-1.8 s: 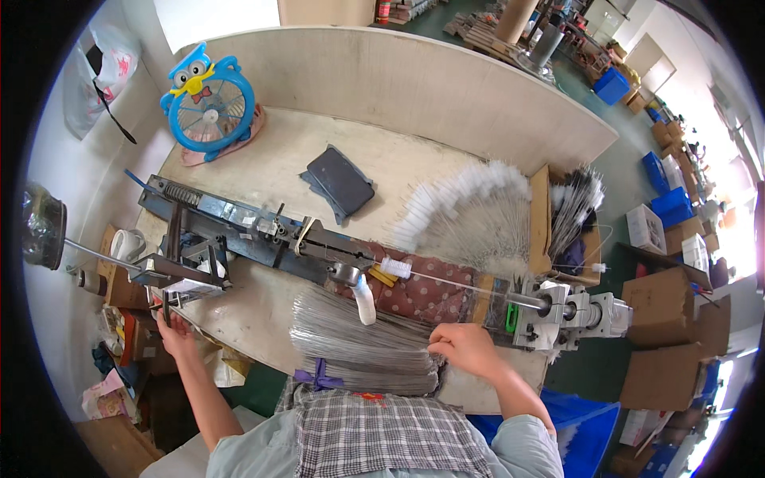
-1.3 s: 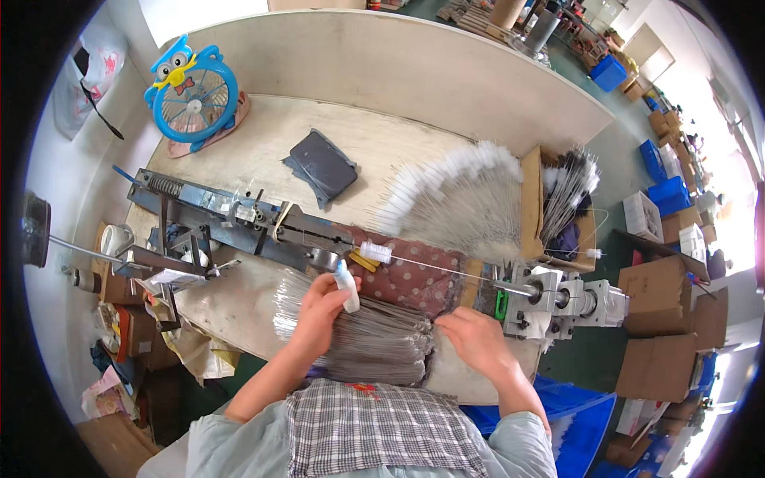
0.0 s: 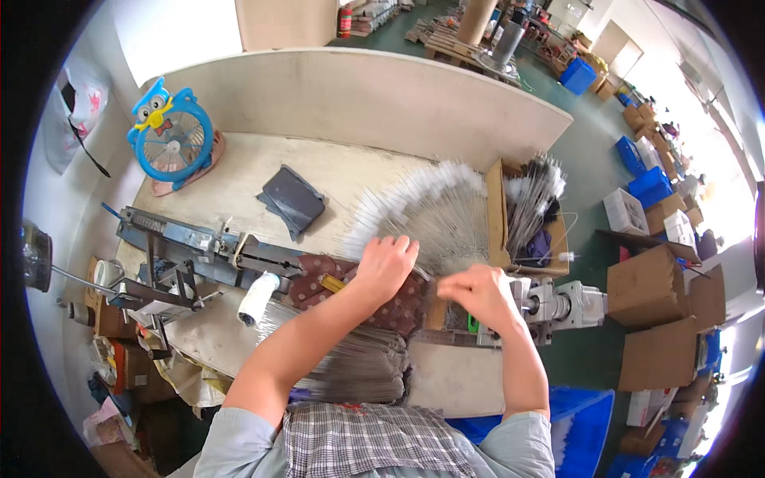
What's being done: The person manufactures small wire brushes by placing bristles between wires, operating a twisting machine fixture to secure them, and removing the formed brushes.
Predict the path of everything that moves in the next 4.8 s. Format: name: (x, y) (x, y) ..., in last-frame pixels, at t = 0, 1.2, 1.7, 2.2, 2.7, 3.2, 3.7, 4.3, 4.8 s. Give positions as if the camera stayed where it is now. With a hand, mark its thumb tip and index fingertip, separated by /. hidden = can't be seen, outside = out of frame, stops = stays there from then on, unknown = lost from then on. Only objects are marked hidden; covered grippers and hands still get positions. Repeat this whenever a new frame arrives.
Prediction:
white clamp lever handle: (257, 299) (321, 306) (312, 306) stops
small yellow comb tool: (332, 284) (332, 284) (339, 293) (344, 301) (377, 282) (385, 301) (342, 273) stops
wire brush stem: (428, 277) (369, 278) (376, 281) stops
tuft of white bristles: hidden hidden hidden hidden (353, 282) (340, 271) (331, 269) stops
left hand: (409, 262)/(411, 246) (323, 293)/(325, 298) (306, 303)/(298, 295) (209, 300)/(217, 304) (349, 293)/(357, 295) (344, 280)/(351, 282) (327, 276)/(341, 285) (317, 273)/(332, 272) (333, 275)/(335, 271)
right hand: (446, 286)/(446, 279) (351, 287)/(348, 276) (344, 305)/(344, 291) (359, 304)/(349, 290) (390, 286)/(391, 275) (399, 302)/(399, 289) (346, 269)/(348, 262) (343, 279)/(345, 258) (354, 284)/(349, 268)

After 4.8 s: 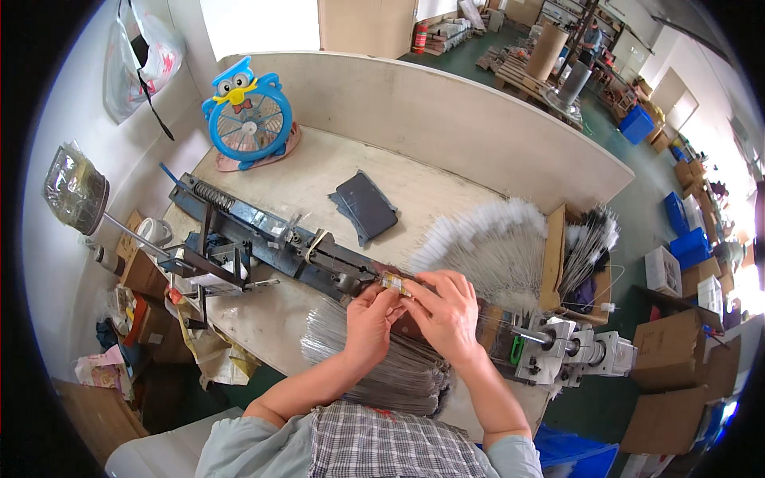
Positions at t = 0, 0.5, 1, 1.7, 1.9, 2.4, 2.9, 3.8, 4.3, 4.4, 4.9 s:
white clamp lever handle: (365, 312) (365, 312) (365, 312) (365, 312) (365, 312) (365, 312) (365, 312) (336, 301) stops
wire brush stem: (430, 299) (430, 299) (430, 299) (430, 299) (430, 299) (430, 299) (430, 299) (430, 299) (455, 311) (453, 308) hidden
wire brush stem: hidden hidden hidden hidden hidden hidden hidden (404, 358) (498, 251) (504, 233) (469, 282)
tuft of white bristles: (392, 282) (392, 285) (393, 285) (400, 290) (400, 290) (400, 290) (400, 290) (400, 290) (410, 302) (409, 301) hidden
left hand: (391, 289)/(393, 285) (386, 291)/(389, 290) (385, 289)/(389, 284) (361, 281)/(393, 282) (349, 283)/(391, 283) (336, 307)/(343, 299) (172, 299)/(184, 303) (324, 272)/(349, 304) (468, 329)/(469, 320) (468, 316)/(473, 309) (418, 334)/(423, 323)
right hand: (411, 301)/(411, 285) (409, 302)/(408, 286) (403, 297)/(403, 283) (416, 302)/(419, 287) (427, 313)/(428, 303) (436, 347)/(439, 339) (443, 365)/(441, 359) (467, 359)/(464, 349) (525, 315)/(523, 304) (520, 304)/(521, 295) (498, 301)/(499, 297)

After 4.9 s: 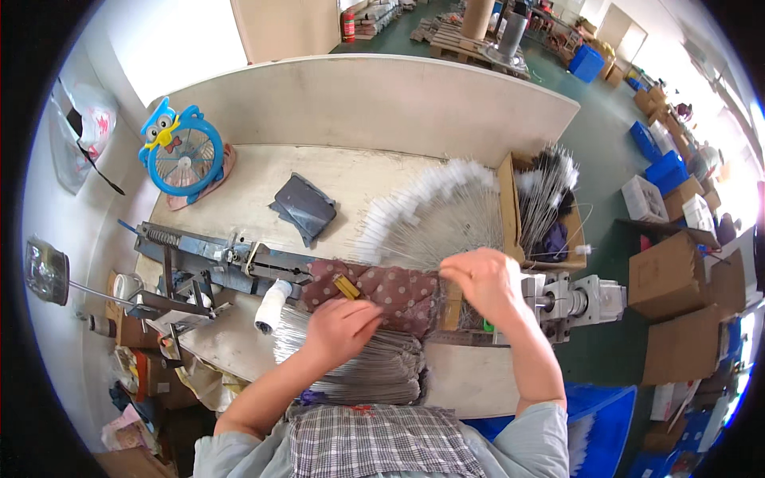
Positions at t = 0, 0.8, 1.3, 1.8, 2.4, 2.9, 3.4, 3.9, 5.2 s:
white clamp lever handle: (271, 306) (278, 309) (321, 313) stops
small yellow comb tool: (347, 287) (347, 287) (347, 287) (353, 291) (360, 294) (371, 307) (378, 301) (405, 281) (343, 281)
wire brush stem: (412, 258) (391, 287) (367, 282) (380, 286) stops
tuft of white bristles: hidden hidden hidden hidden hidden hidden (240, 312) (372, 282) (322, 278)
left hand: (376, 322)/(377, 310) (283, 299)/(303, 305) (330, 300)/(332, 303) (323, 312)/(314, 306) (197, 347)/(192, 345) (230, 303)/(244, 310) (251, 317)/(257, 319) (377, 290)/(385, 293) (319, 284)/(332, 282)
right hand: (446, 272)/(447, 267) (325, 279)/(328, 275) (343, 283)/(343, 276) (349, 300)/(349, 288) (366, 300)/(373, 292) (374, 311)/(384, 302) (394, 301)/(393, 291) (410, 284)/(406, 275) (341, 286)/(340, 264)

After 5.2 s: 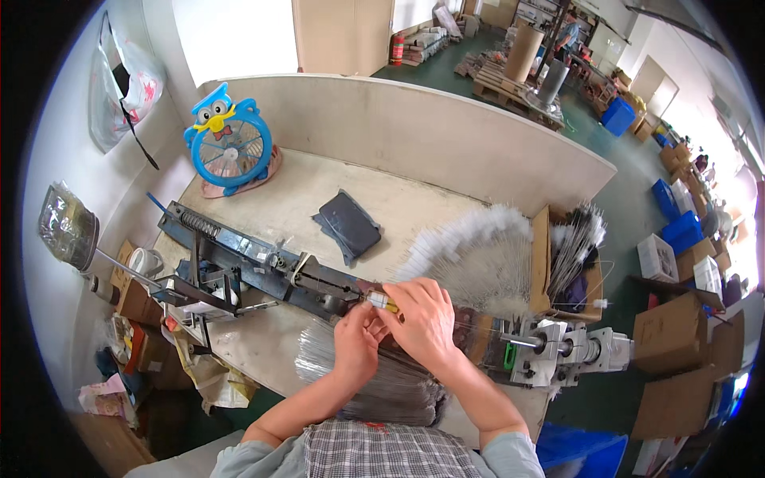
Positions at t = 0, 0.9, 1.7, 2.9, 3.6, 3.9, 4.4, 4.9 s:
white clamp lever handle: (360, 331) (360, 331) (360, 331) (360, 331) (360, 331) (360, 331) (368, 323) (328, 320)
tuft of white bristles: (378, 300) (369, 304) (375, 306) (394, 307) stops
left hand: (362, 304)/(374, 303) (376, 307)/(380, 304) (374, 305)/(378, 302) (343, 302)/(378, 303) (164, 324)/(177, 326) (233, 333)/(241, 330) (390, 328)/(401, 333) (329, 332)/(361, 360)
right hand: (385, 308)/(389, 288) (396, 314)/(394, 299) (392, 313)/(396, 295) (418, 323)/(422, 311) (423, 371)/(428, 370) (436, 365)/(440, 363) (451, 375)/(444, 368) (546, 328)/(541, 318)

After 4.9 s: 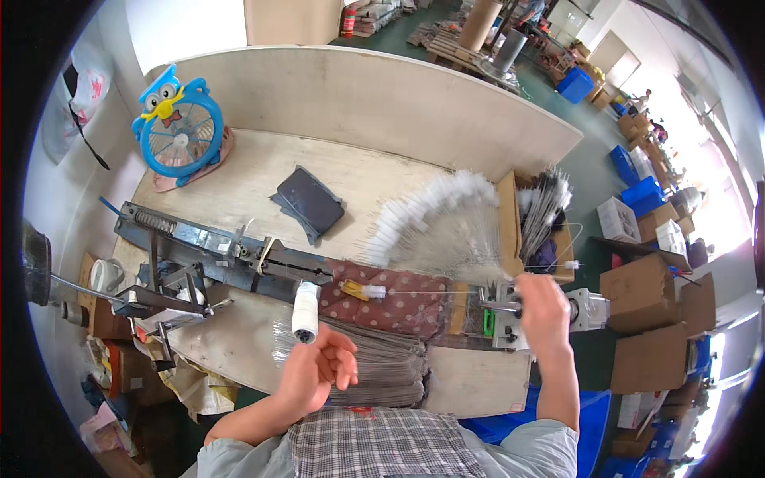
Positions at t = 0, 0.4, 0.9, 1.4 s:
white clamp lever handle: (305, 312) (305, 312) (305, 312) (335, 316)
wire brush stem: (488, 270) (436, 242) (415, 290) (404, 294)
left hand: (304, 321)/(341, 346) (416, 291)/(415, 290) (374, 325)/(372, 320) (346, 310)/(326, 326)
right hand: (525, 294)/(519, 284) (471, 281)/(471, 274) (356, 285)/(360, 281) (338, 279)/(344, 276)

